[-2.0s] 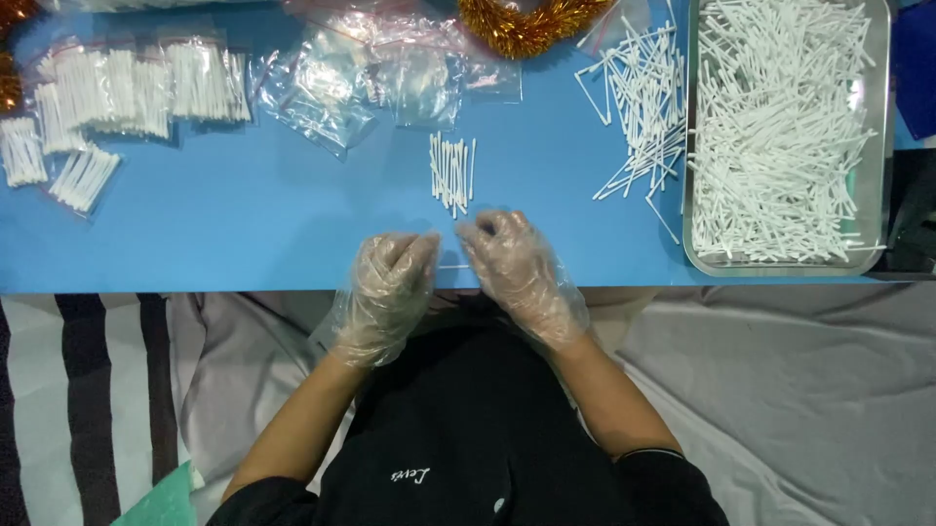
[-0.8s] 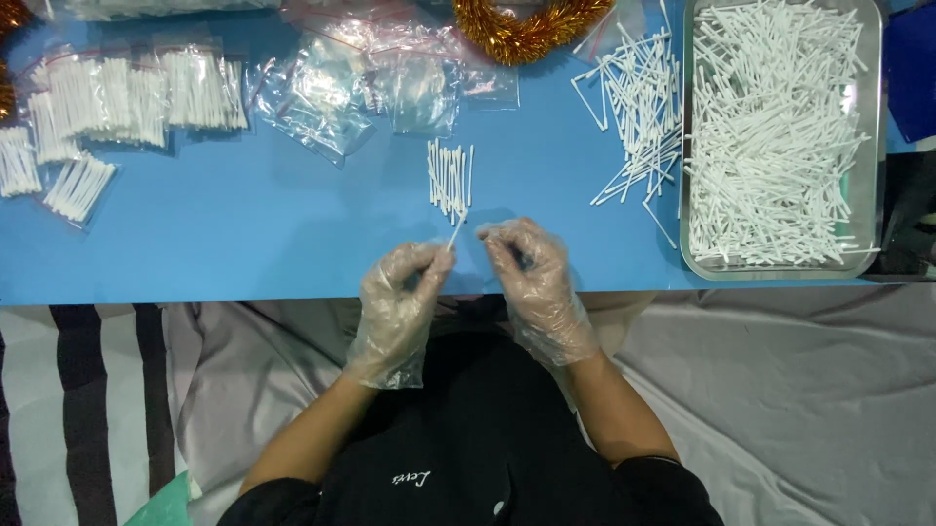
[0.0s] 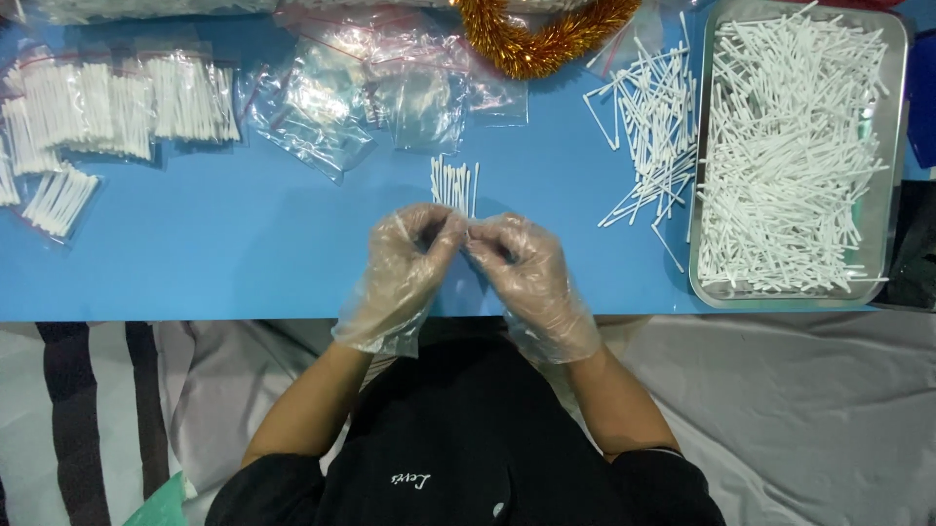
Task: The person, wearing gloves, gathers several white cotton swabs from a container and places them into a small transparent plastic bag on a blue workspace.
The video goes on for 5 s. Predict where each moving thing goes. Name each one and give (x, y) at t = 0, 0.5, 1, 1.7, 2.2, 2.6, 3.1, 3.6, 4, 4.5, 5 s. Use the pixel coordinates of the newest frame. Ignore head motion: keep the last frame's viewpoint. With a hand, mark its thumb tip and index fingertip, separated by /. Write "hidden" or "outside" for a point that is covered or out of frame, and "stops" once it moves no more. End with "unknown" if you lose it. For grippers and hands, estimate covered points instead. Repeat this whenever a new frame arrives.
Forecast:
small bunch of white cotton swabs: hidden hidden hidden hidden (619, 168) (621, 184) (609, 166) (578, 155) (576, 153) (586, 152) (589, 155)
left hand: (464, 220)/(467, 235) (446, 221)/(434, 201) (463, 224)/(470, 210) (524, 253)/(529, 247) (626, 189)/(620, 169) (636, 168)/(622, 186) (627, 160)/(620, 177) (586, 143)/(588, 156) (584, 147)/(580, 161) (600, 156)/(595, 163) (597, 157)/(599, 163)
right hand: (457, 247)/(459, 238) (474, 205)/(478, 204) (621, 206)/(647, 207) (637, 154)/(660, 168) (618, 187)/(617, 200) (656, 178)/(646, 188) (601, 191)/(598, 195) (604, 160)/(611, 155) (611, 156)/(609, 167) (586, 184)/(581, 197) (617, 152)/(632, 156)

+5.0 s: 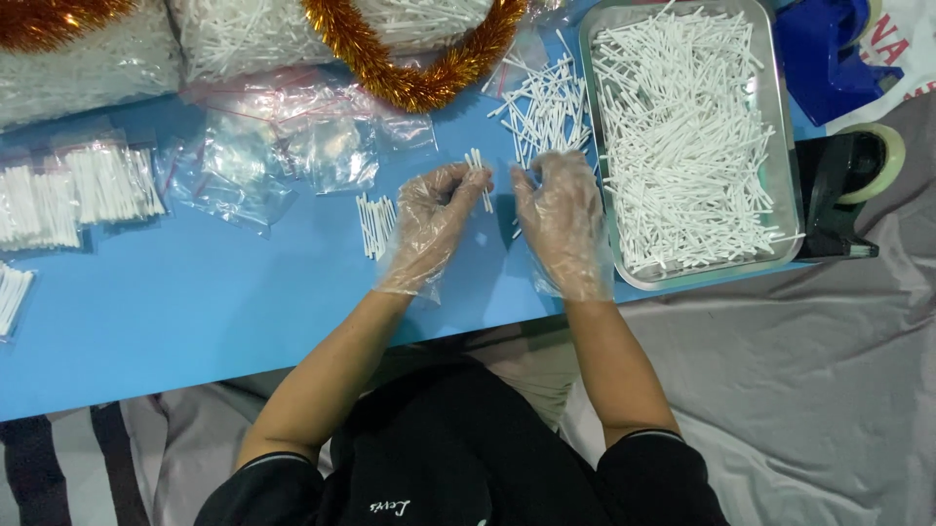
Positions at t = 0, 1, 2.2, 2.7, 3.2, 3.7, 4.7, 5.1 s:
small bunch of white cotton swabs: (478, 175) (471, 174) (479, 177) (511, 176) (515, 190) (511, 197) (393, 221) hidden
left hand: (483, 175)/(491, 181) (476, 168)/(482, 176) (486, 176)/(490, 182) (511, 182)/(511, 190) (517, 195)/(518, 198) (512, 203)/(514, 216) (348, 246)/(346, 229) (357, 242)/(351, 210)
right hand: (516, 170)/(532, 172) (517, 175)/(530, 204) (522, 181)/(519, 199) (523, 205)/(523, 227) (530, 206)/(524, 222) (520, 221)/(516, 235) (406, 227)/(417, 244) (387, 232)/(389, 211)

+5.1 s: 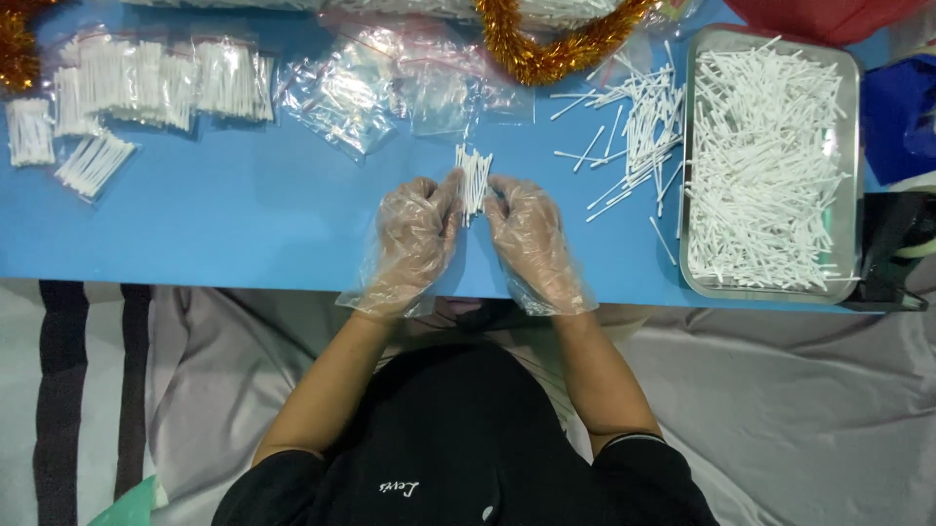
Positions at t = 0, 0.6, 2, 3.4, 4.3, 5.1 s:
bundle of white cotton swabs: (472, 183) (477, 189) (474, 203) stops
small clear zip bag: hidden hidden (302, 85) (488, 78) (481, 78) (507, 82)
left hand: (457, 206)/(460, 175) (483, 238)/(463, 191) (303, 94)/(299, 88) (531, 110)/outside (507, 71)/outside (528, 131)/(513, 2)
right hand: (488, 202)/(491, 184) (490, 218)/(493, 195) (313, 98)/(322, 78) (481, 100)/(514, 80) (486, 72)/(497, 87) (534, 59)/(527, 95)

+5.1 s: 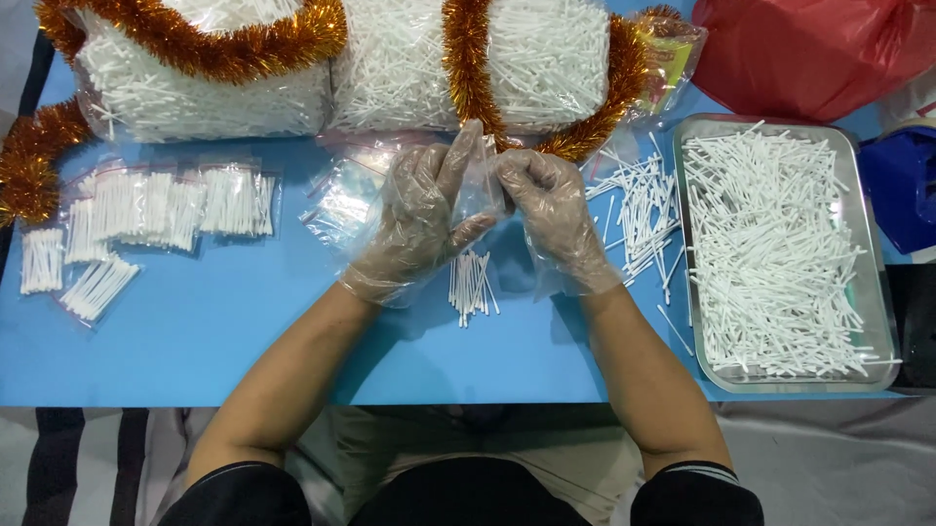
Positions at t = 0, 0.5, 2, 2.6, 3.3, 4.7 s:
small clear zip bag: (478, 183) (480, 185) (470, 204) stops
left hand: (500, 221)/(476, 123) (505, 217)/(469, 115) (512, 243)/(475, 156) (507, 242)/(472, 149) (507, 244)/(472, 154) (493, 218)/(479, 161)
right hand: (500, 164)/(499, 191) (503, 163)/(495, 196) (486, 179)/(485, 198) (483, 179)/(483, 212) (478, 181)/(481, 217) (480, 187)/(484, 216)

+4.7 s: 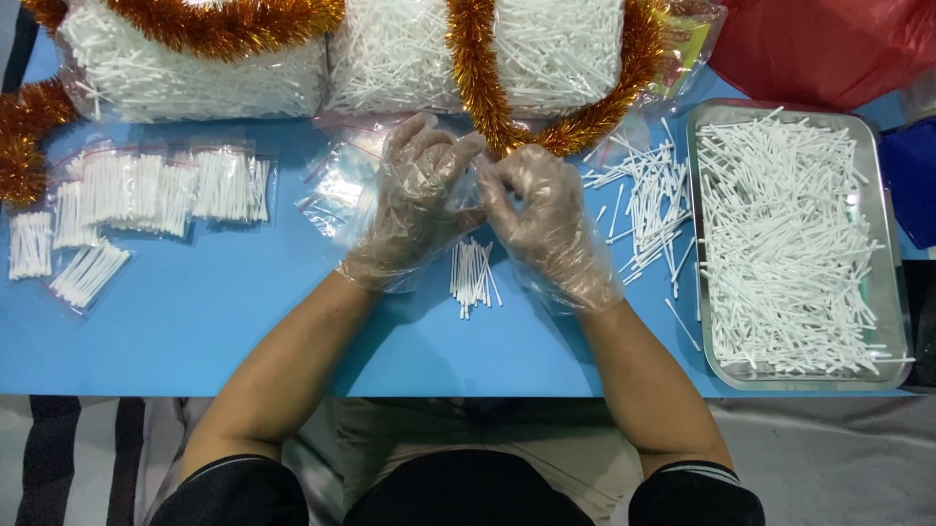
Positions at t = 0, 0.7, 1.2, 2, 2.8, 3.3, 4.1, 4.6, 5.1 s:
small clear zip bag: (469, 183) (464, 190) (455, 171) (452, 178) (469, 192) (477, 214) (464, 197) (433, 170) (442, 173)
left hand: (496, 202)/(484, 141) (496, 222)/(487, 174) (483, 187)/(465, 151) (469, 194)/(458, 155) (484, 206)/(472, 162) (488, 230)/(487, 184) (490, 205)/(477, 165) (468, 177)/(448, 152) (465, 180)/(447, 146)
right hand: (485, 169)/(489, 200) (473, 205)/(462, 201) (498, 230)/(518, 240) (489, 264)/(478, 263) (514, 249)/(523, 266) (517, 229)/(519, 251) (476, 188)/(507, 202) (482, 262)/(519, 282) (478, 284)/(484, 288)

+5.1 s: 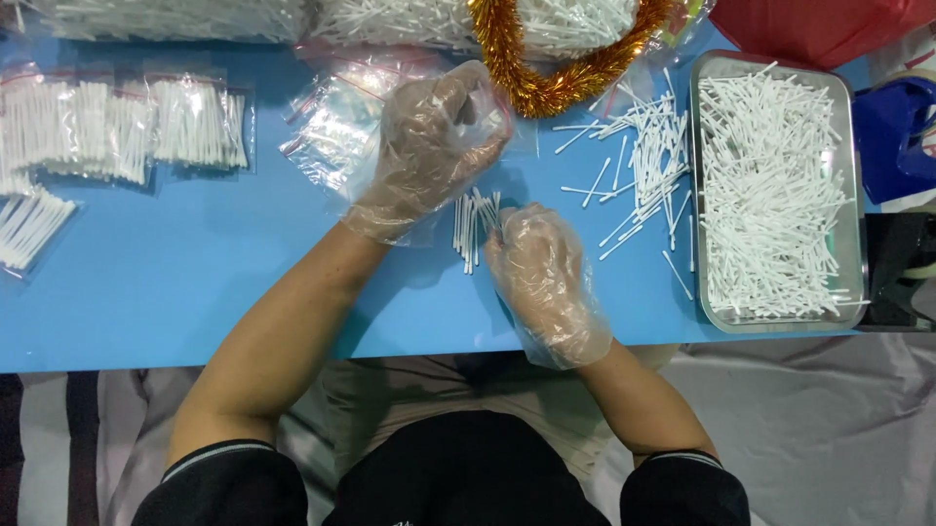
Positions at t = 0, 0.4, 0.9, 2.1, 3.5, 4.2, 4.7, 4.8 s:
bundle of white cotton swabs: (474, 228) (466, 231) (452, 242) (452, 242) (452, 242) (452, 242) (452, 242) (461, 229)
small clear zip bag: (484, 114) (481, 116) (487, 124) (499, 139) (487, 134) (491, 136) (482, 133) (480, 124)
left hand: (506, 124)/(495, 82) (508, 129)/(499, 91) (511, 133)/(501, 111) (545, 147)/(504, 129) (515, 146)/(488, 124) (519, 154)/(504, 107) (497, 147)/(488, 107) (500, 138)/(489, 88)
right hand: (499, 237)/(507, 242) (508, 229)/(502, 230) (530, 210)/(526, 230) (532, 138)/(525, 138) (564, 188)/(564, 204) (553, 116)/(525, 129) (445, 258)/(503, 231) (466, 249)/(491, 222)

